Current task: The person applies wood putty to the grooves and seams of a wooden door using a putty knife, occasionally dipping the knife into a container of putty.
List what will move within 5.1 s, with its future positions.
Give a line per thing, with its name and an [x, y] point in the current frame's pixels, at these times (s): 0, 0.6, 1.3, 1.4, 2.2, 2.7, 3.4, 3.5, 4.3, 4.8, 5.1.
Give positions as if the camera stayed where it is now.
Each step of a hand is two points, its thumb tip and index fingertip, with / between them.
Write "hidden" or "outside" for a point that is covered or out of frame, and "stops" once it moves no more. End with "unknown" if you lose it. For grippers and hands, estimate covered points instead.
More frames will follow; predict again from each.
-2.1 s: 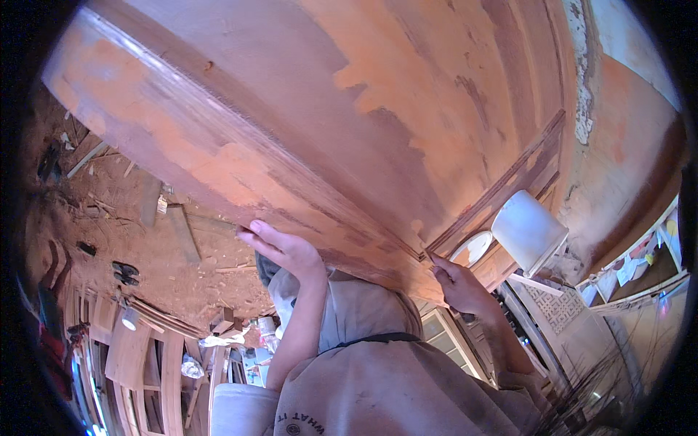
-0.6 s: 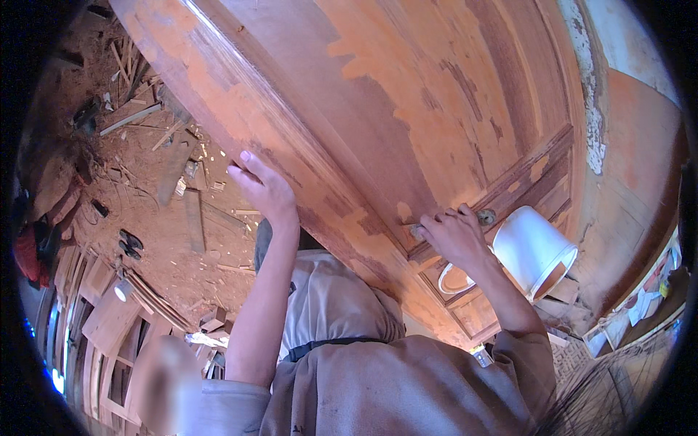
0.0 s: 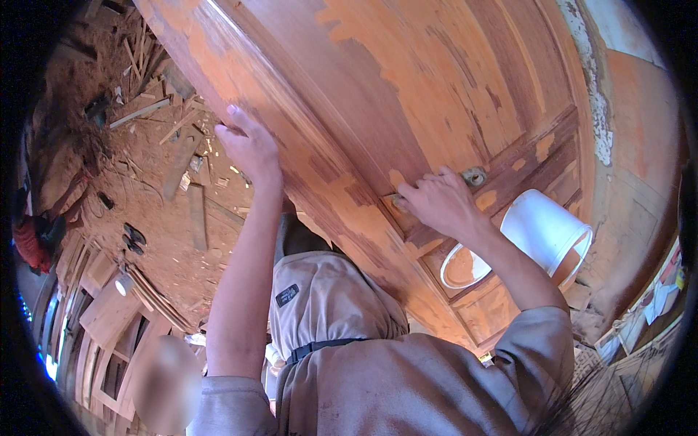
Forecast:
narrow putty knife: [436, 190] [438, 189] [446, 230] [446, 229] [413, 254] [356, 234] [334, 217] [334, 217] [336, 213] [346, 235] [354, 211]
left hand: [232, 106]/[236, 123] [237, 102]/[237, 120] [225, 109]/[227, 124] [225, 109]/[226, 124] [209, 111]/[213, 118] [147, 41]/[155, 62] [161, 34]/[164, 50] [161, 31]/[165, 48] [162, 30]/[163, 49] [157, 35]/[160, 53] [158, 36]/[158, 54]
right hand: [408, 200]/[410, 191] [406, 209]/[418, 201] [441, 228]/[445, 225] [443, 230]/[443, 225] [418, 243]/[405, 223] [353, 226]/[370, 208] [327, 210]/[350, 198] [325, 210]/[350, 196] [325, 209]/[349, 195] [341, 224]/[351, 214] [349, 207]/[358, 197]

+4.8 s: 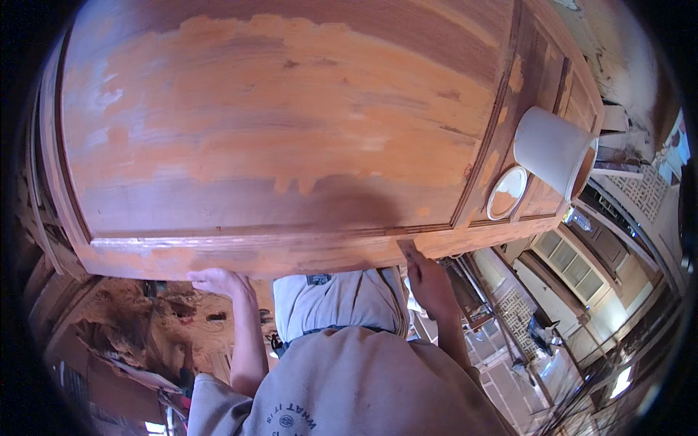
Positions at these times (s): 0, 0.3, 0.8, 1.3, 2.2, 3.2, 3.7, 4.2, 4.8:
narrow putty knife: [416, 265] [410, 248] [426, 252] [436, 247] [423, 186] [415, 192] [416, 193] [421, 194] [439, 225]
left hand: [187, 275]/[194, 267] [187, 273]/[193, 268] [187, 274]/[194, 265] [187, 275]/[195, 264] [175, 270]/[191, 269] [174, 269]/[191, 272] [174, 268]/[192, 270] [173, 265]/[193, 269] [174, 260]/[192, 265]
right hand: [409, 264]/[408, 246] [405, 251]/[405, 233] [417, 249]/[415, 230] [427, 250]/[426, 227] [410, 211]/[410, 197] [403, 222]/[407, 207] [402, 221]/[405, 207] [404, 218]/[403, 205] [435, 230]/[429, 209]

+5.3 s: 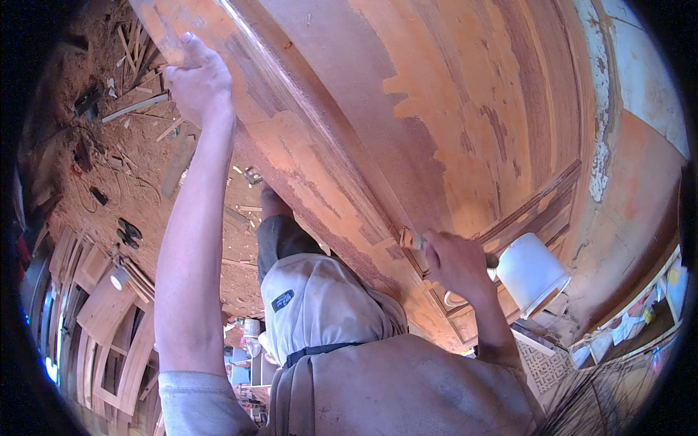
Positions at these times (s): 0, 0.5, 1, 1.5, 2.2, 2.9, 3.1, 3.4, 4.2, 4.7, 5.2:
narrow putty knife: [447, 251] [447, 229] [447, 235] [448, 238] [422, 237] [454, 310] [452, 312] [490, 330] [471, 331] [396, 308] [394, 304]
left hand: [191, 32]/[175, 72] [196, 31]/[186, 67] [197, 30]/[189, 69] [200, 30]/[195, 68] [209, 30]/[203, 57] [495, 175]/[485, 147] [468, 201]/[461, 179] [365, 180]/[358, 168] [275, 176]/[278, 178] [282, 167]/[286, 166] [294, 170]/[301, 168]
right hand: [425, 248]/[425, 239] [417, 226]/[425, 223] [416, 233]/[426, 230] [417, 238]/[423, 230] [417, 231]/[409, 224] [462, 314]/[467, 300] [462, 318]/[465, 305] [489, 329]/[496, 324] [471, 331]/[473, 324] [402, 311]/[391, 306] [399, 301]/[393, 296]

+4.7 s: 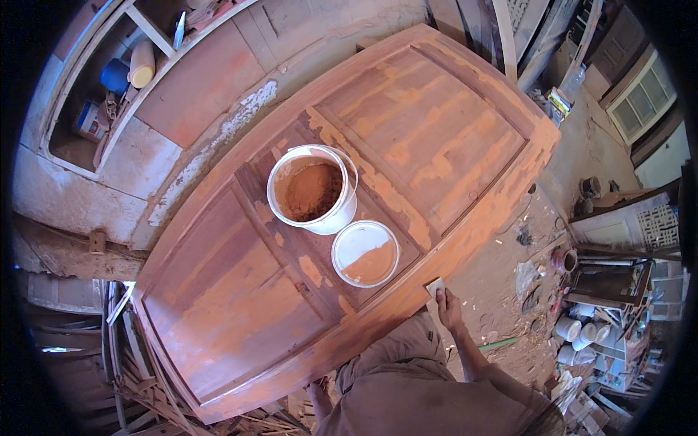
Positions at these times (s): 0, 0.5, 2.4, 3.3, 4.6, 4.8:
narrow putty knife: [440, 295] [444, 291] [359, 412] hidden hidden hidden
wide putty knife: hidden hidden [375, 208] [330, 170] [312, 167] [320, 167]
left hand: [313, 376]/[318, 372] [305, 375]/[309, 369] [362, 404]/[367, 401] [341, 364]/[346, 359] [336, 375]/[344, 372] [336, 375]/[344, 372]
right hand: [440, 291]/[440, 299] [436, 290]/[437, 291] [383, 208]/[372, 199] [341, 180]/[338, 170] [325, 175]/[330, 172] [326, 179]/[333, 178]

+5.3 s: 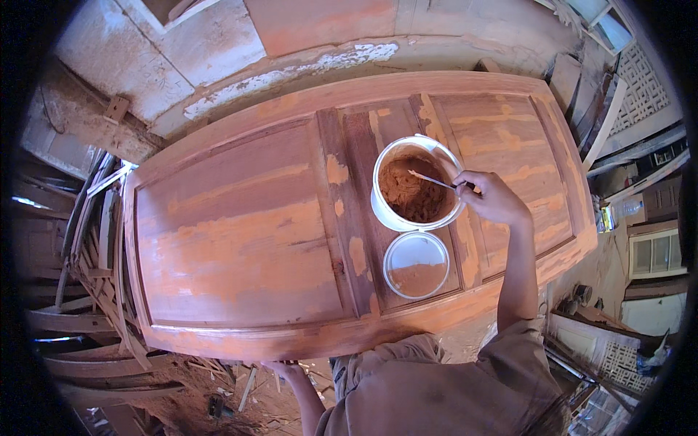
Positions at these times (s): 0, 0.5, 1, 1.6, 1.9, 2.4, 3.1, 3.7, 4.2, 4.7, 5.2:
wide putty knife: [445, 183] [409, 165] [436, 172] [447, 195] [434, 202] [437, 202] [454, 203] [458, 191] [451, 202] [458, 189] [456, 198]
right hand: [460, 192]/[454, 187] [416, 174]/[417, 176] [448, 175]/[445, 176] [445, 210]/[453, 198] [434, 221]/[438, 212] [444, 223]/[445, 210] [454, 210]/[454, 199] [460, 193]/[453, 182] [463, 204]/[456, 195] [463, 193]/[458, 186] [455, 212]/[455, 201]

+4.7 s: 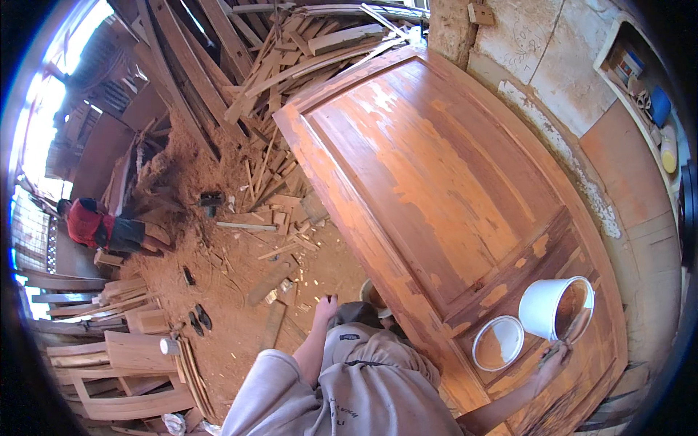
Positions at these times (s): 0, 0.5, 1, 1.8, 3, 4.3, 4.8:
narrow putty knife: hidden [341, 287] [318, 246] hidden hidden hidden hidden
wide putty knife: [565, 339] [565, 341] [562, 349] [540, 354] [551, 311] [542, 260] hidden
left hand: [336, 293]/[331, 297] [339, 283]/[335, 284] [313, 231]/[322, 240] [280, 166]/[282, 180] [289, 157]/[289, 173] unknown
right hand: [565, 344]/[565, 338] [558, 346]/[561, 341] [567, 352]/[565, 343] [532, 360]/[536, 355] [539, 324]/[546, 311] [526, 259]/[526, 262] [530, 243]/[532, 232]

